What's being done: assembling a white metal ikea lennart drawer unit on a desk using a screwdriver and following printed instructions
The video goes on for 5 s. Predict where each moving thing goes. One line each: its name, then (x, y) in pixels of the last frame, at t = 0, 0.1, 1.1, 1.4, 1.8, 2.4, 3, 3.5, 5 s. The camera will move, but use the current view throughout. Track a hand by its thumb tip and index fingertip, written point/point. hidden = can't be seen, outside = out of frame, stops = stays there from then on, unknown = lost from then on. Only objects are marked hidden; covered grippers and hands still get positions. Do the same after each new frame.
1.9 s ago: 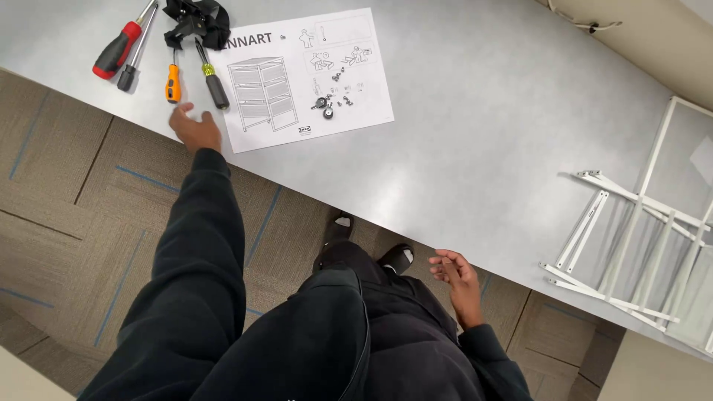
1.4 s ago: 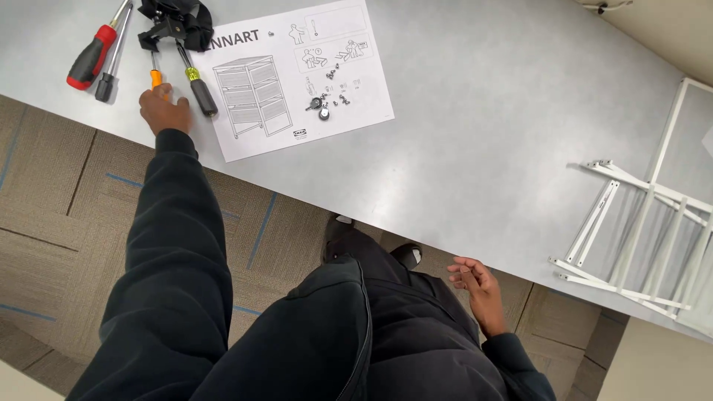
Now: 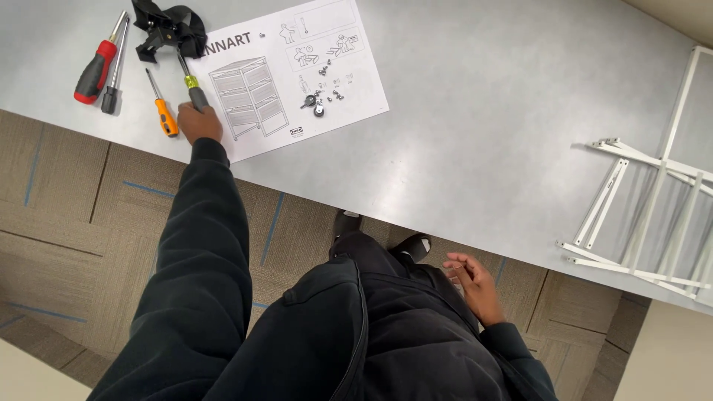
black and yellow-green screwdriver: (193, 86) (197, 89) (525, 229) (565, 241) (588, 243) (598, 240) (589, 236) (596, 239) (506, 222)
white ladder-shaped side frame: (674, 223) (674, 223) (674, 223) (674, 223) (674, 223) (674, 223) (685, 226) (711, 234) (558, 117)
left hand: (206, 105)/(195, 102) (209, 109)/(209, 110) (499, 239)/(507, 230) (536, 251)/(549, 239) (562, 256)/(575, 242) (575, 261)/(585, 244) (571, 259)/(575, 241) (575, 260)/(582, 244) (499, 251)/(498, 229)
right hand: (455, 263)/(449, 255) (455, 263)/(448, 256) (536, 246)/(536, 227) (565, 251)/(569, 237) (585, 250)/(588, 238) (632, 239)/(641, 232) (636, 242)/(641, 240) (660, 248)/(663, 245) (539, 170)/(536, 166)

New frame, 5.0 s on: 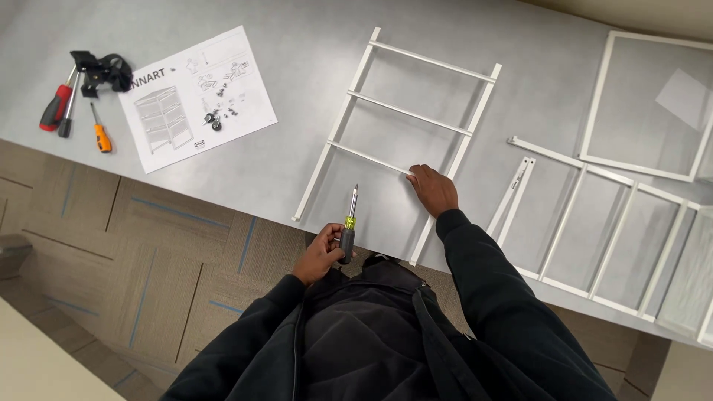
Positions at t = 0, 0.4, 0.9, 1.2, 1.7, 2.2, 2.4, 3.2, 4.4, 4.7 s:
black and yellow-green screwdriver: (350, 224) (347, 227) (348, 227) (353, 225) (355, 227) (367, 227) (372, 226) (369, 244) (356, 243) (351, 244)
white ladder-shaped side frame: (405, 125) (400, 120) (395, 114) (393, 116) stops
short white metal bar: (507, 197) (507, 197) (507, 197) (507, 197) (507, 197) (507, 197) (502, 198) (501, 200) (454, 256) (446, 256)
left hand: (344, 252)/(350, 231) (345, 256)/(349, 236) (346, 256)/(350, 235) (349, 255)/(353, 234) (350, 255)/(355, 236) (357, 255)/(365, 235) (361, 253)/(370, 233) (359, 273)/(368, 253) (337, 269)/(353, 252) (335, 270)/(348, 253)
right hand: (408, 176)/(413, 172) (406, 169)/(409, 166) (413, 164)/(404, 159) (414, 167)/(402, 160) (418, 169)/(404, 160) (466, 204)/(467, 188) (480, 225)/(496, 221) (481, 221)/(485, 219) (430, 245)/(434, 246) (428, 244)/(431, 245)

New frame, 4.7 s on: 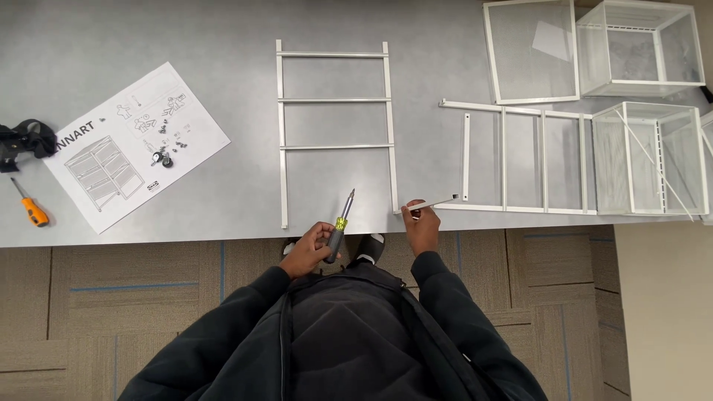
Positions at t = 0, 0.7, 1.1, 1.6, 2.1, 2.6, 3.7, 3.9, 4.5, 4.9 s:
black and yellow-green screwdriver: (340, 225) (343, 228) (347, 226) (351, 225) (351, 226) (354, 220) (365, 219) (352, 218) (284, 227) (252, 242)
short white metal bar: (466, 157) (466, 157) (466, 157) (466, 157) (466, 157) (464, 153) (480, 142) (523, 133) (365, 188) (298, 216)
left hand: (333, 254)/(339, 235) (332, 254)/(341, 236) (336, 252)/(344, 234) (339, 251)/(348, 233) (340, 250)/(348, 234) (350, 246)/(353, 230) (362, 246)/(365, 228) (347, 245)/(351, 226) (282, 257)/(286, 236) (251, 273)/(254, 250)
right hand: (405, 208)/(409, 208) (405, 206)/(408, 208) (404, 206)/(407, 208) (402, 205)/(406, 211) (420, 209)/(419, 205) (464, 184)/(468, 179) (466, 151)/(471, 150) (492, 142)/(498, 138) (343, 198)/(341, 193) (289, 222)/(292, 219)

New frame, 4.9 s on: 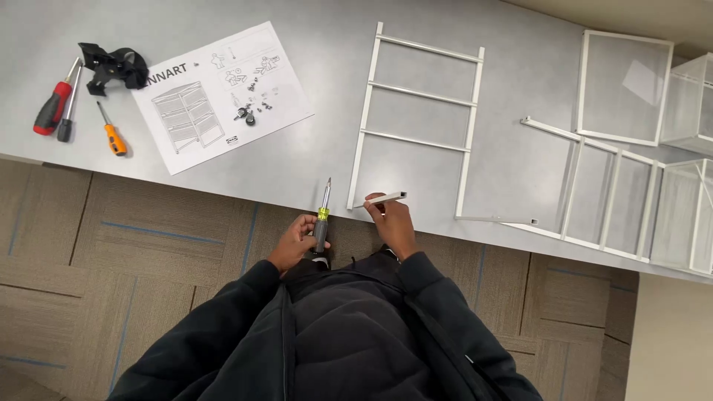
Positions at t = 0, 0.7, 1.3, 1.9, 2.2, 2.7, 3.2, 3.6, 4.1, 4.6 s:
black and yellow-green screwdriver: (323, 215) (314, 221) (313, 223) (310, 219) (318, 222) (321, 220) (338, 235) (366, 247) stops
short white metal bar: (381, 199) (355, 207) stops
left hand: (318, 244)/(323, 223) (306, 251)/(313, 229) (305, 251)/(311, 230) (303, 249)/(309, 227) (313, 252)/(317, 227) (325, 244)/(317, 226) (343, 247)/(341, 230) (375, 254)/(379, 246) stops
right hand: (366, 204)/(367, 201) (347, 210)/(350, 209) (347, 208)/(353, 212) (348, 222)/(351, 217) (323, 232)/(320, 225) (318, 237)/(327, 218) (346, 251)/(345, 227) (387, 256)/(384, 251) (497, 232)/(506, 220) (492, 228)/(495, 223)

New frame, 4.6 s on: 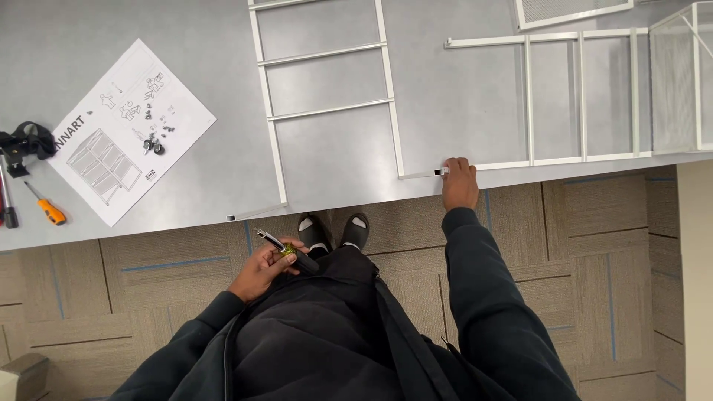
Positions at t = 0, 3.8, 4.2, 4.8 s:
black and yellow-green screwdriver: (287, 252) (480, 123) (405, 71) (240, 72)
white ladder-shaped side frame: (572, 98) (516, 101) (444, 88) (376, 12)
left hand: (295, 255)/(302, 243) (545, 139)/(552, 105) (501, 55)/(507, 3) (299, 44)/(301, 4)

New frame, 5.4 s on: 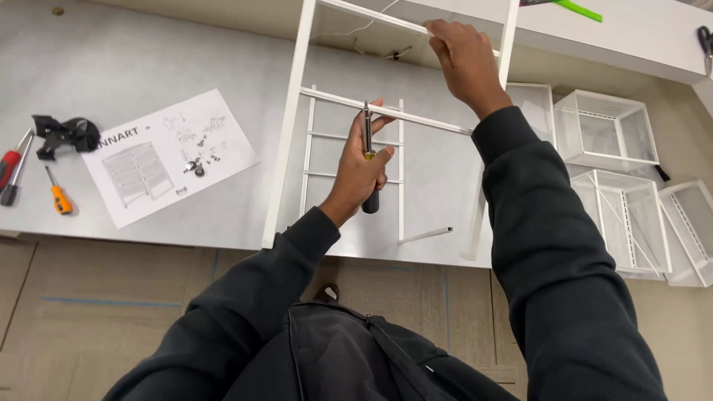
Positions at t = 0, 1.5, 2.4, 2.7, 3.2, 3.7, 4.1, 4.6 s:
black and yellow-green screwdriver: (369, 156) (265, 223) (261, 236) (268, 237) (270, 236) (269, 235) (275, 236) (284, 239)
white ladder-shaped side frame: (399, 50) (407, 79) (391, 81) (396, 84) (398, 85) (399, 86) (398, 84) (390, 92)
left hand: (389, 149)/(378, 102) (292, 215)/(291, 207) (286, 223)/(285, 217) (293, 225)/(292, 219) (293, 223)/(293, 217) (293, 221)/(293, 214) (299, 225)/(297, 216) (310, 229)/(304, 230)
right hand: (435, 39)/(426, 29) (437, 47)/(441, 49) (416, 51)/(417, 53) (419, 52)/(418, 51) (424, 53)/(423, 50) (424, 57)/(419, 48) (419, 58)/(421, 55) (416, 62)/(420, 65)

